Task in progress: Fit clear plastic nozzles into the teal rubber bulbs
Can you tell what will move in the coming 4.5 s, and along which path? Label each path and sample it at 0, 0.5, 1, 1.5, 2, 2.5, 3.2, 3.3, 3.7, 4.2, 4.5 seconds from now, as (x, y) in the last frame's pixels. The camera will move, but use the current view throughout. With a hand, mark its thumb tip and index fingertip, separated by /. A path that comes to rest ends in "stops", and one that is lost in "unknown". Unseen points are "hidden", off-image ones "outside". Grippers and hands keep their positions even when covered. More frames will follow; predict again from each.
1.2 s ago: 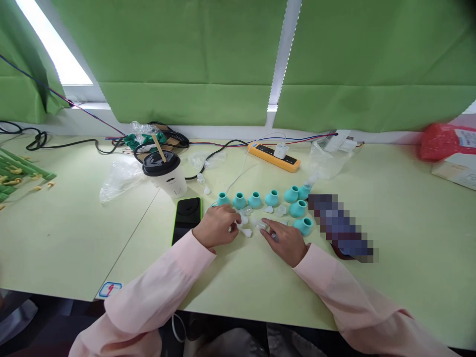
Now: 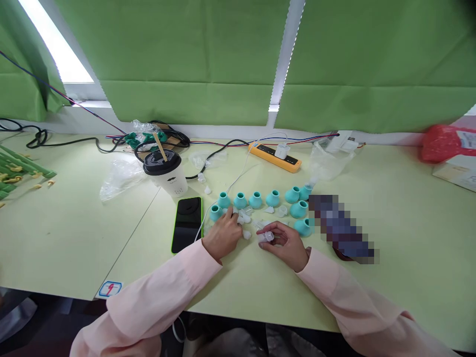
left hand: (238, 230)/(236, 237) (244, 229)/(241, 233) (262, 239)/(263, 235) (260, 241)/(262, 233) (255, 247)/(263, 236) (265, 251)/(260, 241) (263, 248)/(256, 242) (263, 248)/(257, 243) (264, 248)/(261, 236) (264, 247)/(261, 236) (258, 239)/(261, 228)
right hand: (260, 244)/(264, 234) (261, 243)/(266, 232) (260, 246)/(266, 235) (259, 246)/(266, 236) (259, 248)/(264, 234) (258, 251)/(262, 237) (261, 246)/(261, 238) (261, 247)/(262, 238) (262, 247)/(265, 238) (269, 244)/(270, 232) (290, 225)/(299, 216)

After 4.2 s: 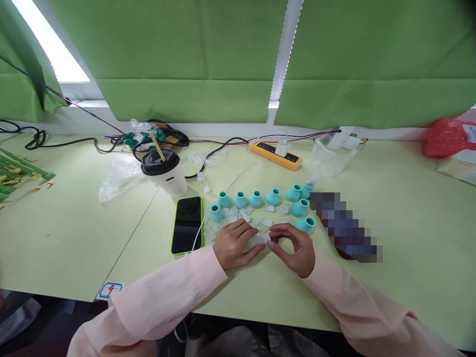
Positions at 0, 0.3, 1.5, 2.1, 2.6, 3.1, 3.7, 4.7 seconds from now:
teal rubber bulb: (306, 225) (306, 225) (277, 241) (271, 241) (279, 244) (276, 253) (272, 258) (269, 256)
clear plastic nozzle base: (263, 239) (261, 232) (254, 228) (258, 227) (260, 232) (256, 242) (253, 245) (251, 246)
left hand: (264, 247)/(261, 235) (258, 239)/(261, 228) (255, 234)/(259, 224) (259, 233)/(262, 219) (259, 233)/(260, 231) (256, 237)/(244, 246) (250, 235)/(241, 248) (249, 232)/(240, 247)
right hand: (269, 244)/(270, 232) (291, 225)/(300, 215) (282, 248)/(275, 222) (265, 247)/(268, 220) (270, 243)/(267, 233) (266, 255)/(269, 245) (260, 257)/(262, 249) (260, 247)/(262, 241)

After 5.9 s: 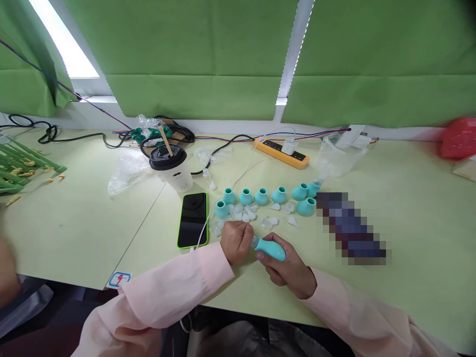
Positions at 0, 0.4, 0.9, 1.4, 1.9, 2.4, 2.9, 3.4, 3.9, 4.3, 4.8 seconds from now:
teal rubber bulb: (272, 250) (271, 249) (271, 255) (274, 242) (252, 235) (252, 236) (255, 244) (257, 249) (256, 249) (254, 244) (288, 178)
clear plastic nozzle base: (254, 242) (254, 242) (256, 245) (257, 223) (249, 217) (265, 228) (270, 240) (271, 244) (270, 244) (269, 238) (305, 167)
translucent cone nozzle tip: (292, 220) (292, 220) (292, 220) (292, 220) (292, 220) (281, 225) (281, 240) (280, 245) (279, 245) (279, 238) (314, 163)
left hand: (252, 227)/(245, 245) (252, 227)/(244, 245) (254, 229)/(246, 247) (266, 232)/(264, 228) (254, 220)/(258, 216) (268, 238)/(264, 227) (273, 247)/(273, 234) (274, 250)/(275, 238) (273, 251)/(275, 238) (272, 250)/(275, 230) (260, 239)/(270, 229)
right hand: (256, 251)/(267, 247) (258, 249)/(264, 251) (262, 245)/(263, 257) (276, 230)/(261, 235) (290, 223)/(294, 219) (284, 230)/(284, 224) (285, 244)/(279, 240) (285, 249)/(280, 249) (281, 249)/(275, 248) (288, 239)/(278, 240) (323, 156)/(316, 163)

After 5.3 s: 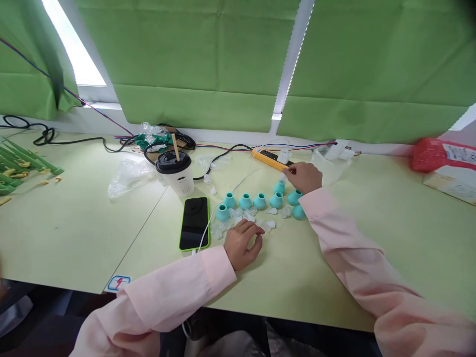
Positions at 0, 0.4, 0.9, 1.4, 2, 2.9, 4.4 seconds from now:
clear plastic nozzle base: (269, 225) (269, 225) (269, 225) (269, 235) (269, 232) (275, 228) (273, 236)
small translucent plastic piece: hidden hidden hidden hidden hidden (251, 223) (265, 232)
left hand: (260, 236)/(265, 237) (255, 228)/(258, 224) (254, 233)/(251, 229) (257, 234)/(257, 234) (258, 231)/(262, 219) (245, 225)/(251, 228) (267, 228)/(264, 234)
right hand: (286, 171)/(288, 173) (284, 176)/(286, 170) (274, 226)/(273, 224) (270, 241)/(267, 235) (270, 235)/(268, 224) (274, 230)/(273, 224) (271, 241)/(270, 233)

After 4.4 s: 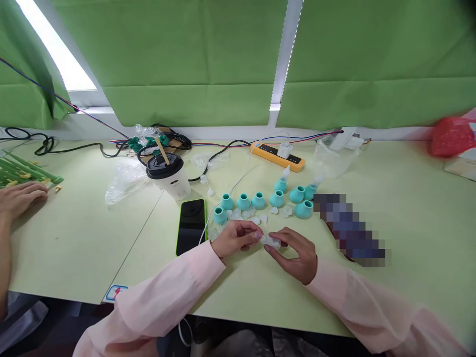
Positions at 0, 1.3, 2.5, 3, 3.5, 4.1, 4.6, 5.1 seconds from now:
small translucent plastic piece: (263, 237) (263, 238) hidden hidden hidden hidden hidden (267, 246)
left hand: (264, 234)/(262, 239) (263, 241)/(268, 236) (259, 249)/(270, 236) (265, 249)/(269, 238) (266, 250)/(269, 239) (266, 250)/(271, 241) (264, 248)/(269, 240) (265, 247)/(266, 227)

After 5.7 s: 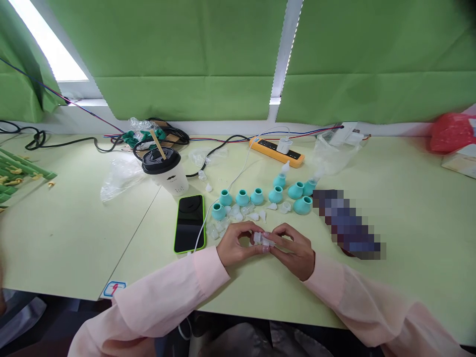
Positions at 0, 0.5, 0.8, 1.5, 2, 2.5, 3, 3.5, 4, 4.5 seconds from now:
teal rubber bulb: (303, 205) (303, 205) (303, 205) (303, 205) (303, 205) (303, 205) (303, 205) (303, 205) (298, 209) (298, 214)
clear plastic nozzle base: (261, 239) (260, 240) (260, 239) (258, 240) (250, 227) stops
small translucent plastic piece: (266, 243) (266, 245) (269, 243) (265, 245) (274, 238) stops
left hand: (270, 251)/(267, 241) (270, 252)/(267, 241) (269, 251)/(267, 238) (271, 253)/(269, 239) (260, 230)/(256, 225) (262, 233)/(258, 221) (262, 231)/(258, 219) (261, 232)/(258, 219) (259, 231)/(258, 219) (259, 231)/(263, 220)
right hand: (268, 243)/(262, 237) (266, 246)/(262, 237) (268, 244)/(263, 234) (267, 245)/(260, 236) (292, 223)/(300, 205) (287, 211)/(293, 197) (289, 212)/(289, 206) (287, 214)/(288, 207) (294, 211)/(294, 195) (289, 218)/(299, 199)

